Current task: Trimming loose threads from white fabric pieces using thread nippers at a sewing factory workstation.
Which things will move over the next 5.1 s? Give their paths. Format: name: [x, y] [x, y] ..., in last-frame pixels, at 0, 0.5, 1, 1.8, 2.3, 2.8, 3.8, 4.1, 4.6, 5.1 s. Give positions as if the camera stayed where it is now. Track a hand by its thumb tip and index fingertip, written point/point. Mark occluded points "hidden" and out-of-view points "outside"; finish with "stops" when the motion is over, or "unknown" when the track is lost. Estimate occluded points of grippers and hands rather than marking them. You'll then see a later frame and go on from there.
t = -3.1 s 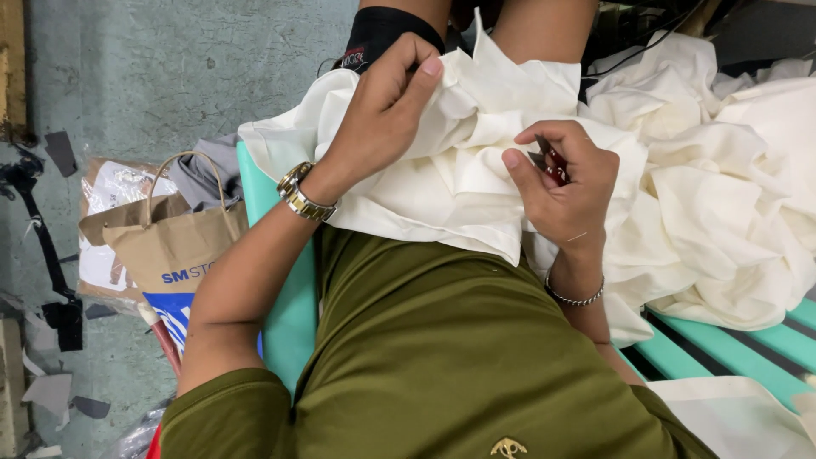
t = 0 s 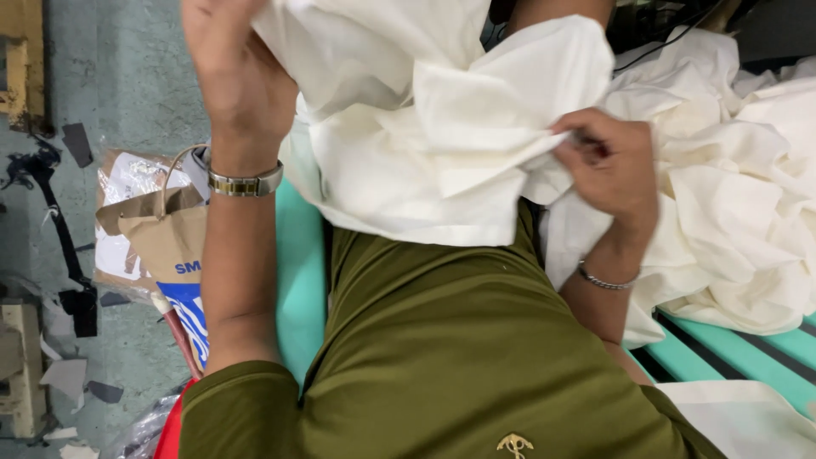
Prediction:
white fabric garment: [433, 128] [442, 129] [450, 121] [466, 133] [490, 139] [489, 139] [489, 139] [487, 135] [451, 116] [452, 117]
red-handled thread nippers: [589, 145] [660, 164] [614, 150] [615, 168] [598, 181] [575, 161] [556, 160] [589, 153] [598, 123] [565, 138]
right hand: [552, 141]/[553, 131] [612, 157]/[622, 168] [579, 130]/[579, 136] [575, 142]/[581, 126] [547, 145]/[558, 140] [561, 170]/[566, 154] [533, 165]/[547, 160] [578, 157]/[572, 148] [587, 120]/[577, 137] [518, 128]/[555, 131]

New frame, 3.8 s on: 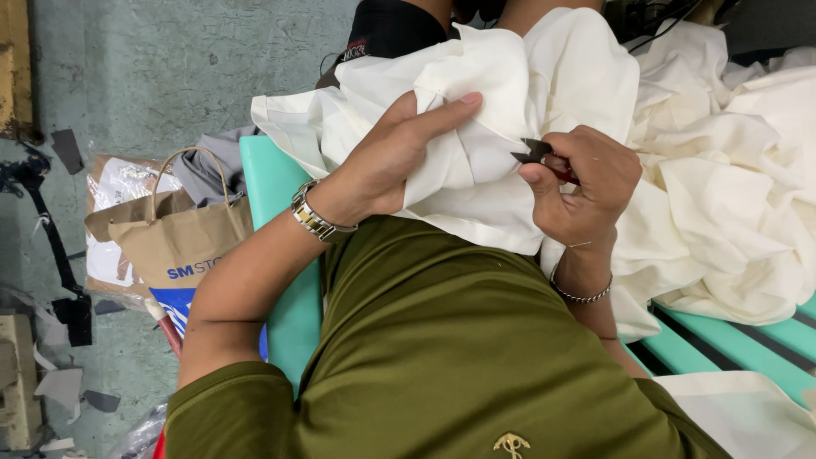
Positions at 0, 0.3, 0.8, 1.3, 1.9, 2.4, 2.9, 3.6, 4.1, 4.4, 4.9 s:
white fabric garment: [478, 138] [476, 134] [441, 115] [442, 116] [439, 117] [445, 116] [435, 116] [458, 115] [457, 115] [456, 114] [441, 116]
red-handled thread nippers: [546, 158] [578, 150] [587, 120] [555, 135] [605, 140] [740, 131] [723, 140] [727, 141] [696, 137] [698, 163] [627, 162]
left hand: [484, 95]/[494, 99] [473, 92]/[489, 83] outside outside outside outside outside outside [318, 95]/[345, 46] [338, 99]/[354, 57] [309, 88]/[341, 20]
right hand: [522, 164]/[537, 158] [567, 154]/[562, 145] [575, 117]/[566, 135] [507, 127]/[544, 129] [534, 124]/[588, 142] [685, 108]/[698, 99] [654, 123]/[692, 133] [660, 103]/[699, 125] [633, 106]/[675, 128] [638, 124]/[673, 146] [569, 138]/[614, 151]

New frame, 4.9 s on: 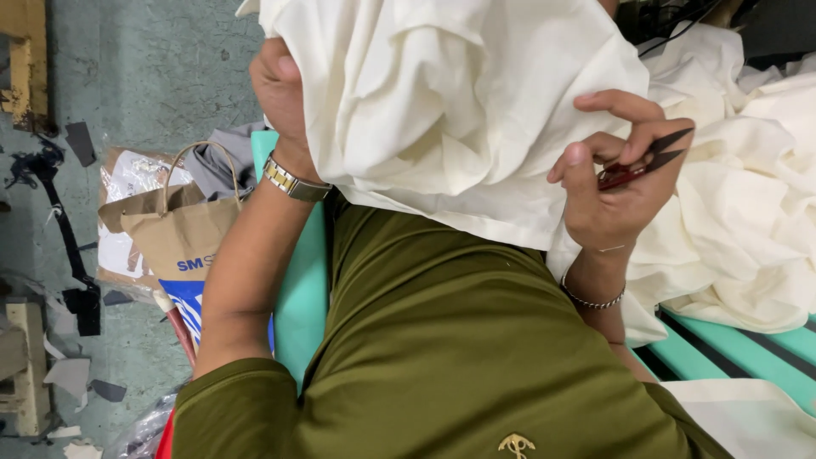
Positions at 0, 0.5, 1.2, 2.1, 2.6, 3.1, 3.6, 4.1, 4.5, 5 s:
white fabric garment: [453, 115] [458, 118] [463, 117] [473, 109] [496, 107] [510, 103] [512, 102] [515, 102] [508, 102] [508, 102]
red-handled thread nippers: [641, 163] [599, 211] [590, 152] [590, 179] [609, 165] [602, 162] [536, 164] [532, 167] [535, 164] [567, 158]
left hand: [322, 84]/[356, 17] [311, 75]/[346, 3] [319, 28]/outside [354, 24]/[342, 33] [481, 120]/[480, 88] [510, 130]/[493, 141] [506, 125]/[488, 134] [502, 128]/[487, 129] [481, 96]/[474, 107] [318, 10]/[296, 11]
right hand: [583, 139]/[628, 153] [524, 182]/[583, 207] [536, 144]/[574, 155] [533, 144]/[581, 171] [543, 131]/[597, 160] [596, 168]/[587, 157] [510, 160]/[520, 161] [507, 158]/[519, 174] [511, 159]/[521, 165] [561, 169]/[555, 159]

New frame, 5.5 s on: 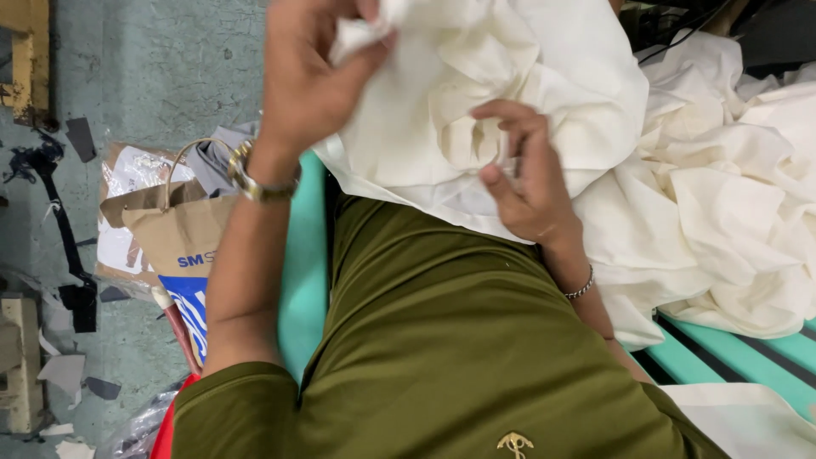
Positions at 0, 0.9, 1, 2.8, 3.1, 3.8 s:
white fabric garment: [504, 131] [492, 168] [498, 169] [427, 82] [439, 80] hidden
red-handled thread nippers: [597, 158] [649, 149] [662, 150] [617, 131] [668, 120] [710, 125]
right hand: [493, 169]/[502, 128] [574, 153]/[641, 139] [583, 140]/[643, 141] [585, 167]/[609, 133] [602, 153]/[653, 119] [651, 112]/[691, 125]

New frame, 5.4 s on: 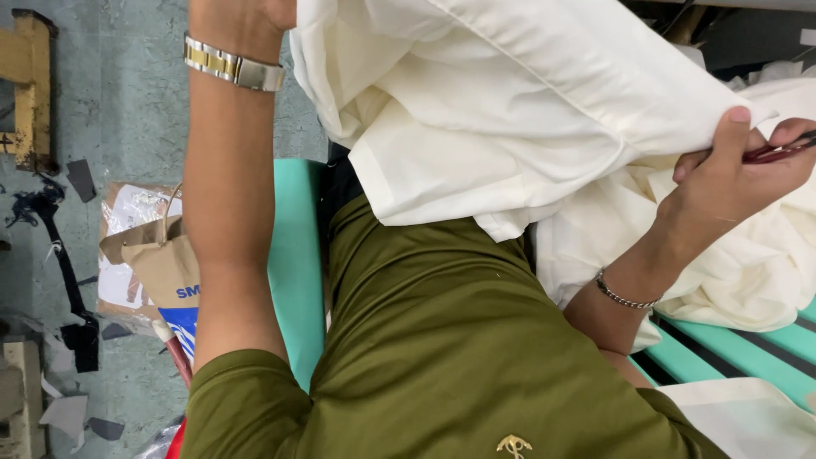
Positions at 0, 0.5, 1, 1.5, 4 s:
white fabric garment: [497, 108] [502, 110] [484, 127] [523, 162] [561, 135]
red-handled thread nippers: [778, 152] [778, 149] [763, 161] [759, 175] hidden
right hand: [743, 115]/[769, 140] [748, 112]/[771, 138] [746, 116]/[758, 123] [710, 121]/[754, 152] [805, 167]/[790, 186]

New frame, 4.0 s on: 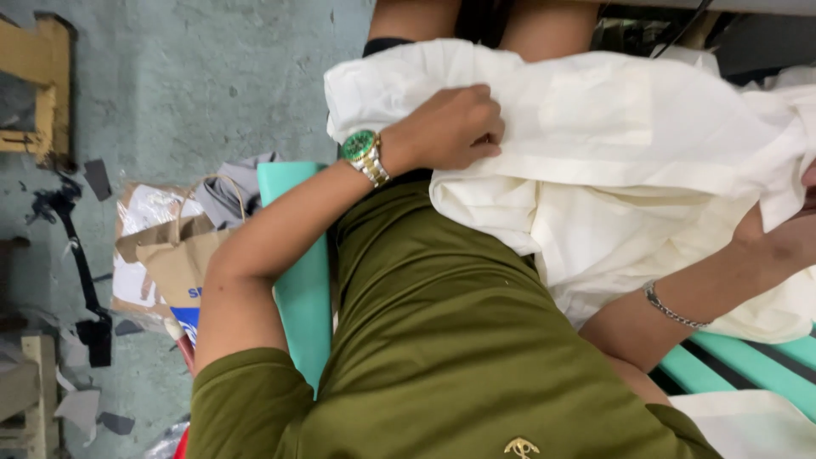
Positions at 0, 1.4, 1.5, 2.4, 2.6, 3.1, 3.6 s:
white fabric garment: [574, 140] [559, 131] [545, 132] [537, 173] [534, 175] [507, 128] [487, 166]
red-handled thread nippers: hidden hidden [750, 140] [648, 127] [657, 127] [674, 153] [589, 151]
left hand: [499, 152]/[477, 150] [387, 68]/[396, 73] [319, 66]/[336, 3] [496, 183]/[543, 109] [484, 170]/[492, 159] [492, 133]/[484, 85] [471, 180]/[487, 136]

